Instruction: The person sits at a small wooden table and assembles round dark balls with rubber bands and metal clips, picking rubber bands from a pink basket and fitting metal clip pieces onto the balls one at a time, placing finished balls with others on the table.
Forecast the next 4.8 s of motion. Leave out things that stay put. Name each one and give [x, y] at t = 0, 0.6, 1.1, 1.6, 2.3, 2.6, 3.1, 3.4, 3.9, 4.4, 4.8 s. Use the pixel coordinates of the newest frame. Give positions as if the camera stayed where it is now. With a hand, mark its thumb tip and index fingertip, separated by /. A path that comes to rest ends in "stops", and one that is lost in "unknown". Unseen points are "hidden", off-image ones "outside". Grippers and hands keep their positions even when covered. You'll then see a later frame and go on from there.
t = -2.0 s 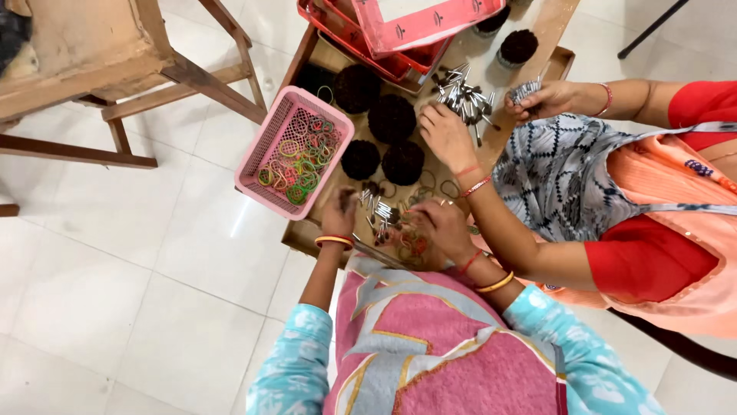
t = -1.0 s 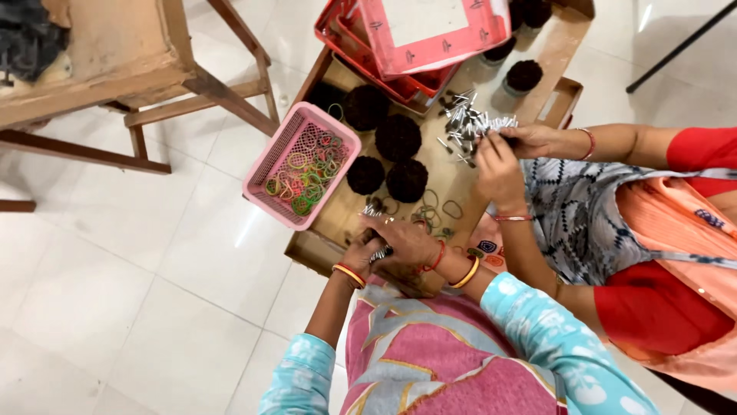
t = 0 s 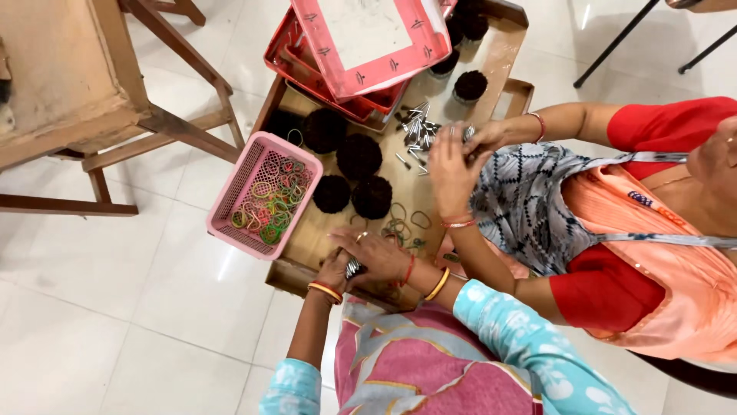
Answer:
small bunch of metal brush tips with dark bristles: [350, 265] [370, 267] [367, 260] [369, 255] [337, 237] [341, 251] [329, 237] [342, 242] [327, 230] [336, 244] [350, 241]
left hand: [347, 246]/[355, 239] [362, 268]/[373, 259] [363, 261]/[368, 248] [361, 254]/[368, 237] [341, 246]/[338, 234] [338, 248]/[335, 244] [325, 240]/[328, 231] [336, 241]/[340, 234] [338, 231]/[333, 222] [349, 238]/[346, 234] [359, 244]/[359, 234]
right hand: [349, 282]/[332, 235] [389, 274]/[387, 260] [387, 262]/[388, 257] [402, 249]/[400, 245] [385, 257]/[377, 248] [361, 262]/[357, 256] [349, 250]/[347, 239] [356, 248]/[355, 241] [350, 245]/[349, 233] [359, 237]/[354, 232] [364, 243]/[359, 229]

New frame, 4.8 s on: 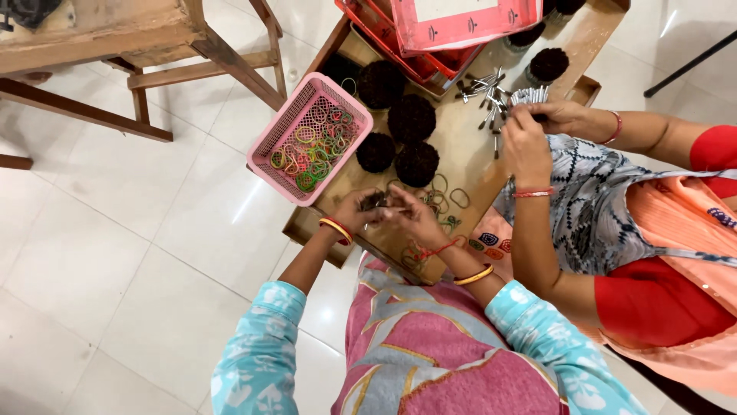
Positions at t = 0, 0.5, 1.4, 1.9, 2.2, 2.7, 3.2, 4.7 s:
small bunch of metal brush tips with dark bristles: [375, 205] [369, 214] [375, 220] [398, 220] [405, 221] [409, 219] [411, 230] [433, 229]
left hand: [384, 210]/[385, 200] [368, 211]/[371, 205] [374, 203]/[371, 199] [406, 215]/[406, 201] [413, 219]/[415, 204] [419, 220]/[420, 201] [415, 206]/[419, 198] [442, 231]/[451, 206]
right hand: [390, 209]/[387, 195] [401, 223]/[399, 210] [383, 218]/[388, 210] [397, 248]/[388, 193] [402, 250]/[396, 189] [407, 238]/[398, 198] [422, 225]/[416, 208] [422, 256]/[419, 207]

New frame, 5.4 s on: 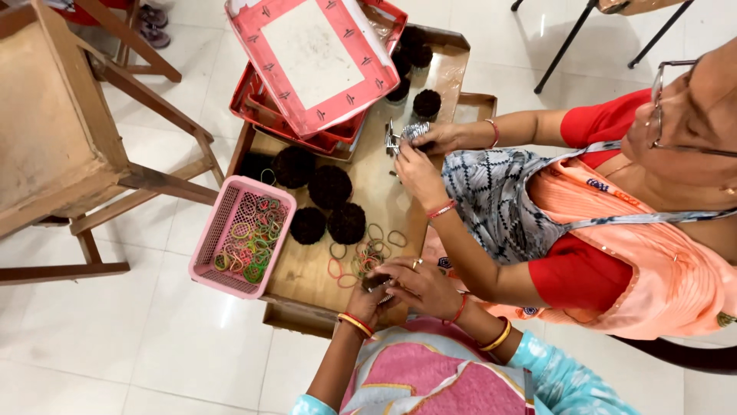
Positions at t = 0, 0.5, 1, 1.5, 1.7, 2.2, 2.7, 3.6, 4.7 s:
small bunch of metal brush tips with dark bristles: [380, 285] [382, 291] [378, 295] [384, 297] [383, 299] [382, 297] [378, 297] [388, 292] [370, 297]
left hand: [390, 282]/[390, 273] [392, 285]/[388, 279] [388, 289]/[382, 281] [391, 290]/[385, 283] [392, 292]/[386, 286] [390, 290]/[384, 285] [388, 290]/[383, 284] [394, 284]/[390, 280] [380, 289]/[374, 283]
right hand: [389, 292]/[379, 269] [404, 294]/[393, 280] [409, 298]/[398, 287] [415, 306]/[405, 294] [415, 307]/[404, 295] [418, 302]/[408, 290] [417, 303]/[407, 292] [418, 302]/[408, 292] [414, 312]/[406, 304]

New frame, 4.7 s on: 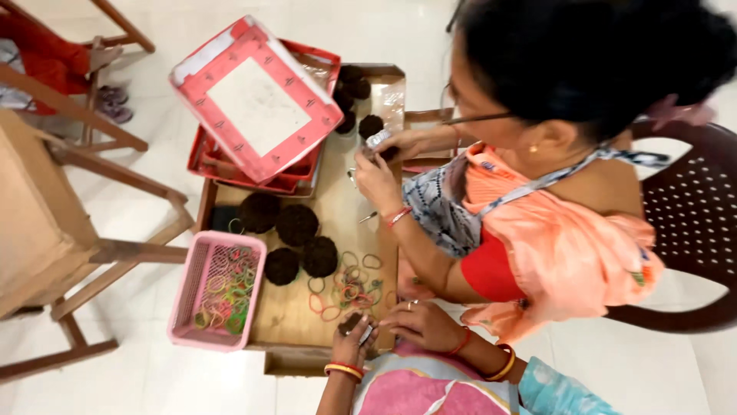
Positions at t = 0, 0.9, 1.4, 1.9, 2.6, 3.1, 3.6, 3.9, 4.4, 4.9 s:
small bunch of metal brush tips with dark bristles: [357, 329] [349, 327] [357, 335] [350, 393] [398, 349] [425, 288] [421, 248] [385, 264] [346, 292] [390, 265]
left hand: [365, 318]/[359, 313] [361, 319]/[358, 316] [368, 329]/[365, 325] [363, 384]/[359, 378] [400, 337]/[398, 333] [437, 280]/[417, 261] [434, 242]/[422, 224] [396, 258]/[385, 243] [353, 283]/[348, 271] [400, 273]/[384, 234]
right hand: [393, 333]/[384, 327] [411, 327]/[401, 318] [463, 358]/[456, 338] [527, 374]/[525, 354] unknown

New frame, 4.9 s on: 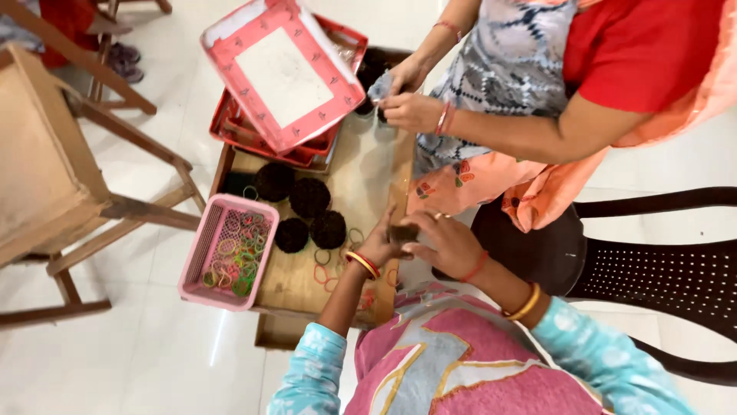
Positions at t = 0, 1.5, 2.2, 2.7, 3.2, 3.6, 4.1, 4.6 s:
small bunch of metal brush tips with dark bristles: [402, 234] [410, 122] [406, 122] [389, 191] [384, 195] [387, 197] [379, 205] [379, 215]
large bunch of metal brush tips with dark bristles: [382, 88] [382, 88] [382, 88] [382, 88] [380, 135] [383, 160] [366, 169] hidden
left hand: [409, 244]/[396, 206] [372, 242]/[360, 225] [372, 226]/[367, 214] [407, 199]/[413, 188] [387, 182]/[386, 180] [389, 184]/[393, 182] [378, 193]/[380, 189] [376, 203]/[377, 201]
right hand: [405, 248]/[407, 223] [418, 93]/[412, 108] [406, 94]/[396, 106] [451, 136]/[435, 131] [378, 155]/[379, 124] [385, 173]/[376, 151] [365, 186]/[357, 167] [356, 186]/[350, 175]

